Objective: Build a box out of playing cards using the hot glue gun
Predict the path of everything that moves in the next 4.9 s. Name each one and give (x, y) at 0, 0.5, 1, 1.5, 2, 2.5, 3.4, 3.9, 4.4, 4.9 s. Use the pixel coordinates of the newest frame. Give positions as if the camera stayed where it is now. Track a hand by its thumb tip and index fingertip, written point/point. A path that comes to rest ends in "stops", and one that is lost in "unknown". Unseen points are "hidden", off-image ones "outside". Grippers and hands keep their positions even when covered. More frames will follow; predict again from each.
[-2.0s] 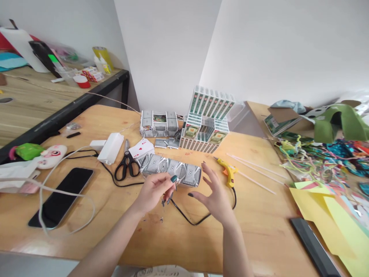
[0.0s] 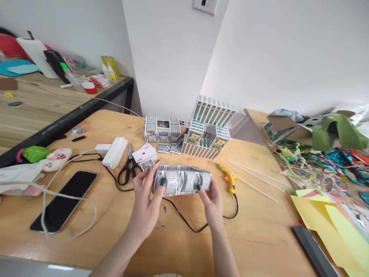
long grey patterned playing-card box: (182, 181) (183, 183) (183, 174) (190, 176) (188, 179) (190, 181) (191, 177) (184, 171) stops
left hand: (161, 183)/(157, 165) (170, 192)/(157, 166) (168, 175)/(156, 160) (167, 164)/(167, 164) (162, 159)/(166, 154) (167, 169)/(165, 163) (161, 176)/(161, 167) (175, 178)/(171, 164) (172, 179)/(167, 166) (174, 180)/(168, 168)
right hand: (200, 186)/(203, 174) (198, 186)/(200, 176) (199, 196)/(216, 172) (206, 198)/(238, 166) (206, 194)/(210, 181) (204, 198)/(213, 191) (197, 189)/(207, 176) (187, 184)/(192, 165) (183, 181)/(182, 167) (184, 182)/(182, 168)

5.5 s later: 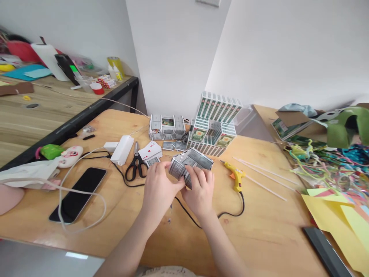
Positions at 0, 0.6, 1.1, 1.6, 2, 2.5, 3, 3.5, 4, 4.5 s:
long grey patterned playing-card box: (190, 165) (190, 165) (190, 165) (190, 166) (190, 166) (191, 165) (191, 165) (190, 165) (185, 184) (185, 180)
left hand: (178, 177)/(172, 166) (179, 176)/(174, 164) (178, 177)/(169, 157) (178, 176)/(172, 158) (178, 176)/(172, 160) (177, 174)/(174, 167) (177, 173)/(176, 171) (176, 172)/(176, 170) (180, 167)/(182, 169) unknown
right hand: (186, 178)/(184, 166) (186, 178)/(186, 166) (185, 177)/(185, 167) (184, 177)/(185, 168) (183, 178)/(184, 169) (185, 178)/(186, 167) (184, 177)/(185, 167) (182, 179)/(185, 167) (191, 183)/(198, 154) (196, 166)/(195, 154)

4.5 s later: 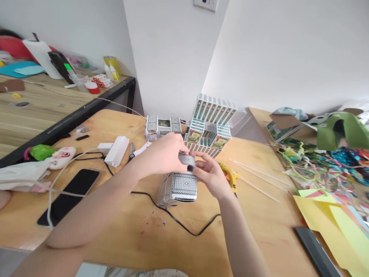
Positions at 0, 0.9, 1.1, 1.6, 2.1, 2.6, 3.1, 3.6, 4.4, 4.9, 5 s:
long grey patterned playing-card box: (180, 182) (174, 179) (173, 180) (173, 178) (172, 179) (173, 180) (173, 180) (173, 180) (173, 179) (173, 178) (172, 176)
right hand: (191, 168)/(190, 156) (184, 171)/(181, 158) (183, 171)/(180, 158) (182, 169)/(179, 158) (180, 170)/(178, 159) (180, 169)/(182, 158) (181, 167)/(181, 159) (181, 167)/(179, 159) (183, 169)/(182, 159) (186, 165)/(181, 152) (190, 161)/(182, 152)

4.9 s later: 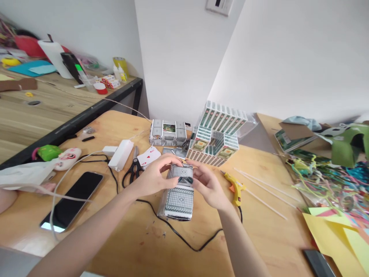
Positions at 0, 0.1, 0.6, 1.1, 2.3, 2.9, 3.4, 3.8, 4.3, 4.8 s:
left hand: (176, 179)/(182, 168) (177, 178)/(184, 166) (181, 178)/(187, 170) (181, 177)/(187, 170) (173, 181)/(176, 169) (174, 181)/(180, 165) (173, 180)/(178, 165) (176, 178)/(176, 163) (179, 181)/(180, 165) (179, 182)/(181, 166)
right hand: (192, 179)/(187, 164) (196, 175)/(188, 163) (189, 183)/(186, 165) (188, 182)/(184, 168) (181, 181)/(178, 170) (181, 179)/(180, 169) (180, 179)/(182, 170) (187, 175)/(184, 167) (191, 175)/(185, 168) (190, 178)/(186, 173)

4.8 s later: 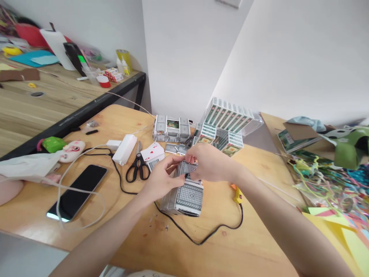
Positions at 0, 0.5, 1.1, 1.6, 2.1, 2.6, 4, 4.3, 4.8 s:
left hand: (184, 177)/(186, 162) (183, 176)/(185, 162) (181, 175)/(183, 165) (181, 175)/(182, 164) (183, 175)/(188, 164) (191, 173)/(195, 166) (190, 175)/(195, 166) (189, 173)/(194, 166) (190, 176)/(197, 169)
right hand: (195, 174)/(191, 168) (191, 172)/(187, 167) (195, 179)/(194, 166) (192, 175)/(194, 168) (199, 172)/(201, 160) (200, 165)/(197, 170) (203, 172)/(196, 174) (197, 182)/(188, 172) (202, 174)/(195, 176)

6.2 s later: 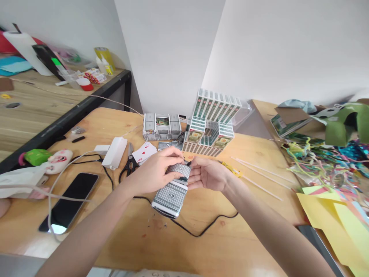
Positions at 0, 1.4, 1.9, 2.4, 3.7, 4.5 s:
long grey patterned playing-card box: (171, 191) (171, 191) (173, 189) (174, 188) (174, 188) (181, 189)
left hand: (180, 173)/(187, 167) (182, 174)/(186, 167) (183, 173)/(187, 166) (178, 171)/(181, 165) (170, 179)/(177, 161) (172, 181)/(178, 167)
right hand: (189, 167)/(183, 170) (189, 167)/(184, 171) (189, 165)/(182, 168) (191, 162)/(184, 166) (191, 164)/(186, 170) (186, 190)/(181, 169)

